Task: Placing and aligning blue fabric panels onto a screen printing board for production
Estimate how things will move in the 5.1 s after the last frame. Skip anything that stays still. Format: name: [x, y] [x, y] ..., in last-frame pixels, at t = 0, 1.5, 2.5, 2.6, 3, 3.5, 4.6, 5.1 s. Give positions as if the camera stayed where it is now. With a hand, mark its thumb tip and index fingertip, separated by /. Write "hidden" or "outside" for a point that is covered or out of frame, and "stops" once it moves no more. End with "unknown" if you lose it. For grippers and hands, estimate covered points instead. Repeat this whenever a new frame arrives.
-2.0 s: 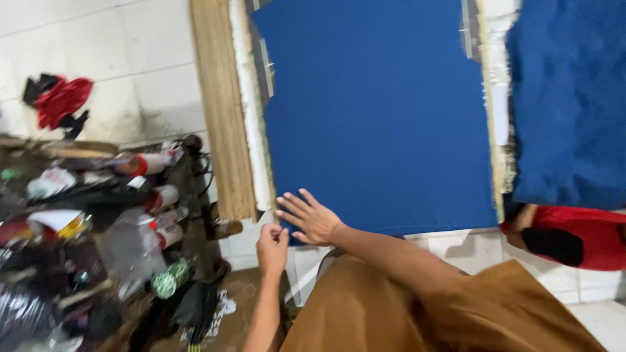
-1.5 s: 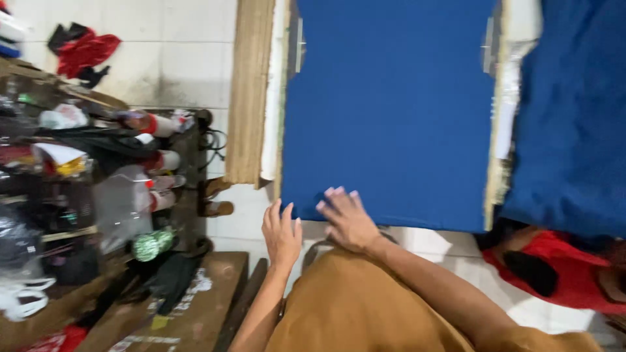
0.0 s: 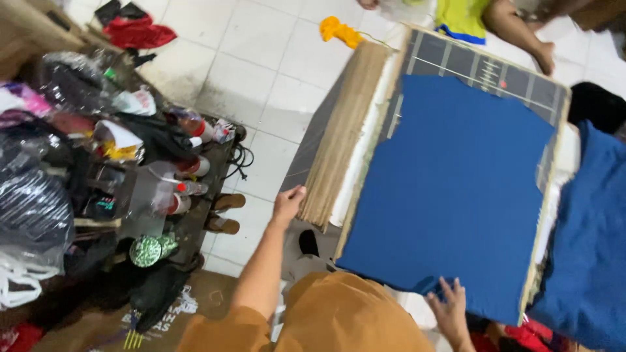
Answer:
black gridded board with yellow stain: [321, 122] [298, 186] [520, 187] [520, 189] [479, 170] [472, 167] [464, 168] [466, 169]
left hand: [304, 189]/[301, 186] [248, 284]/[249, 295] [388, 251]/[373, 243] [387, 243]/[373, 236] [364, 232]/[350, 228] [370, 234]/[352, 221] [353, 268]/[338, 228] [353, 265]/[337, 229]
right hand: [428, 296]/[441, 277] [404, 219]/[398, 207] [623, 334]/outside [617, 333]/outside [571, 297]/[558, 305] [555, 287]/[551, 293] [501, 317]/[528, 312] [497, 315]/[523, 311]

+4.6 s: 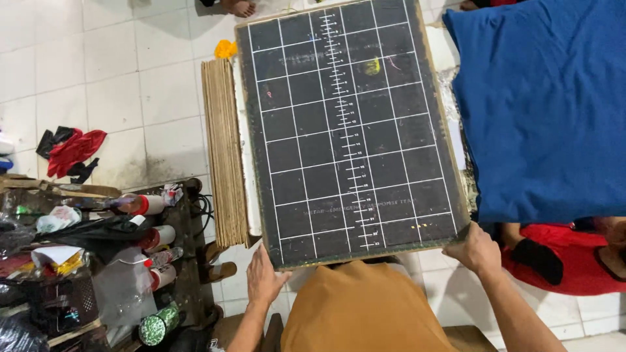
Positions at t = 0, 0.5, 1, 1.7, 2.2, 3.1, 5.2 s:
blue fabric shirt panel: [548, 110] [548, 110] [548, 110] [590, 124] [595, 112] [609, 140] hidden
left hand: [291, 273]/[260, 244] [288, 270]/[259, 246] [282, 252]/[265, 245] [330, 279]/[306, 274] [369, 271]/[348, 265] [407, 259]/[394, 239] unknown
right hand: [443, 252]/[470, 234] [443, 250]/[469, 234] [455, 225]/[466, 223] [487, 224]/[487, 221] [497, 225]/[505, 224] [406, 246]/[392, 235] unknown

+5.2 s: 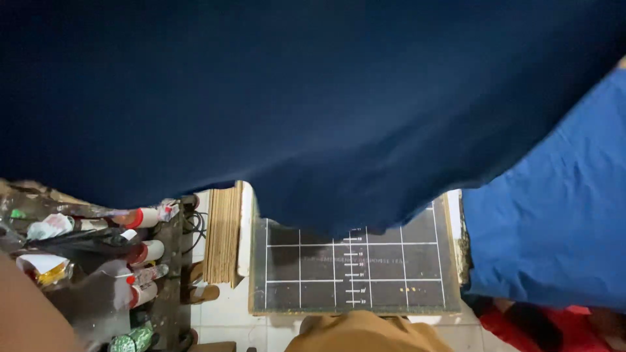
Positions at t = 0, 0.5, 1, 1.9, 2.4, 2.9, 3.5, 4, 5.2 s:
blue fabric shirt panel: hidden [328, 77] [370, 62] [357, 39] [344, 106] [347, 137] [349, 168] [347, 169] [349, 191]

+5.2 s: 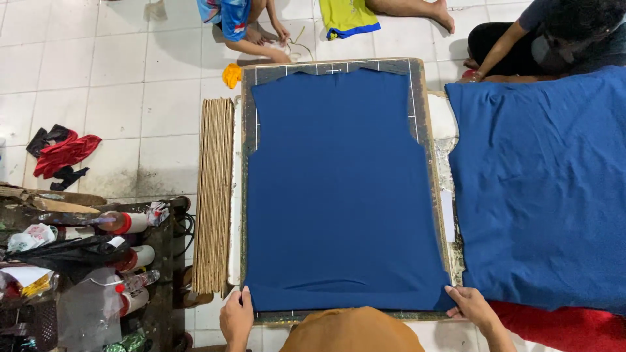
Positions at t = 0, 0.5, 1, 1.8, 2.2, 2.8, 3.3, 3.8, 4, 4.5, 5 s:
blue fabric shirt panel: [340, 191] [342, 205] [341, 210] [342, 215] [341, 217] [339, 212] [343, 225] [339, 207] [339, 207] [339, 207] [339, 198]
left hand: [246, 288]/[244, 308] [245, 302]/[245, 321] [246, 312]/[243, 332] [245, 317]/[243, 338] [245, 317]/[241, 340] [240, 322]/[244, 333] [245, 336]/[248, 343] [264, 336]/[262, 336] [321, 337]/[328, 311] [320, 287]/[314, 259] [321, 243]/[311, 218]
right hand: [446, 286]/[444, 294] [446, 303]/[447, 315] [445, 314]/[451, 326] [447, 318]/[447, 328] [448, 318]/[449, 328] [457, 322]/[454, 334] [457, 332]/[460, 345] [437, 337]/[436, 324] [381, 329]/[386, 300] [398, 206]/[406, 185] [420, 104]/[427, 94]

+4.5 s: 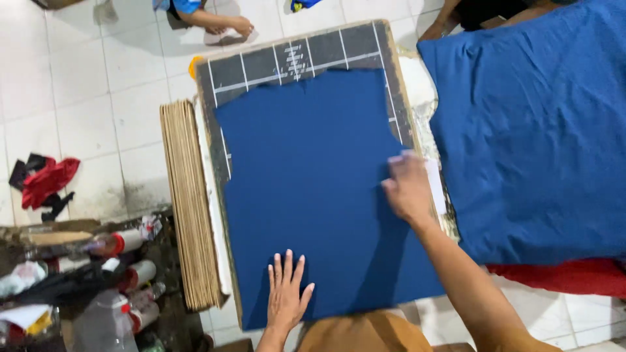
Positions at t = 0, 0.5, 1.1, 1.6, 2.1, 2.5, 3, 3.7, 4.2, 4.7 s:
left hand: [312, 283]/[302, 256] [308, 237]/[294, 213] [307, 236]/[293, 213] [307, 237]/[293, 212] [307, 234]/[292, 211] [308, 238]/[292, 211] [303, 236]/[290, 213] [327, 314]/[313, 289] [276, 326]/[252, 313] [189, 286]/[195, 276]
right hand: [382, 187]/[387, 164] [391, 71]/[397, 59] [377, 75]/[384, 70] [307, 115]/[298, 91] [331, 82]/[331, 53] [251, 102]/[248, 78] [347, 164]/[363, 143] [382, 298]/[387, 269] [365, 323]/[348, 300] [347, 282]/[355, 273]

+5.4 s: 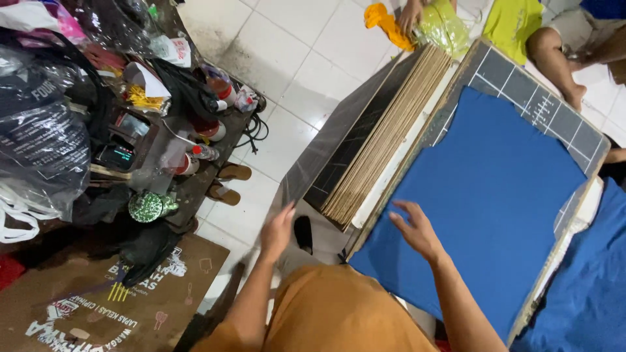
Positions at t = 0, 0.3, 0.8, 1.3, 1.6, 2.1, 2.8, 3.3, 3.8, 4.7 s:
black gridded board with pink and blue stains: [333, 137] [306, 191] [350, 182] [510, 217] [560, 252] [511, 216] [495, 209] [498, 215] [502, 223] [493, 204]
left hand: [290, 216]/[292, 205] [261, 286]/[256, 282] [260, 259]/[260, 270] [364, 270]/[355, 272] [417, 278]/[401, 268] [393, 251]/[378, 246] [383, 243]/[362, 225] [368, 281]/[358, 241] [373, 287]/[359, 247] [388, 229]/[369, 214]
right hand: [391, 217]/[395, 205] [349, 162]/[353, 157] [476, 272]/[467, 249] [552, 345]/outside outside [550, 333]/[535, 338] [504, 321]/[505, 330] [482, 351]/[516, 332] outside/[521, 330] [513, 304]/[523, 306]

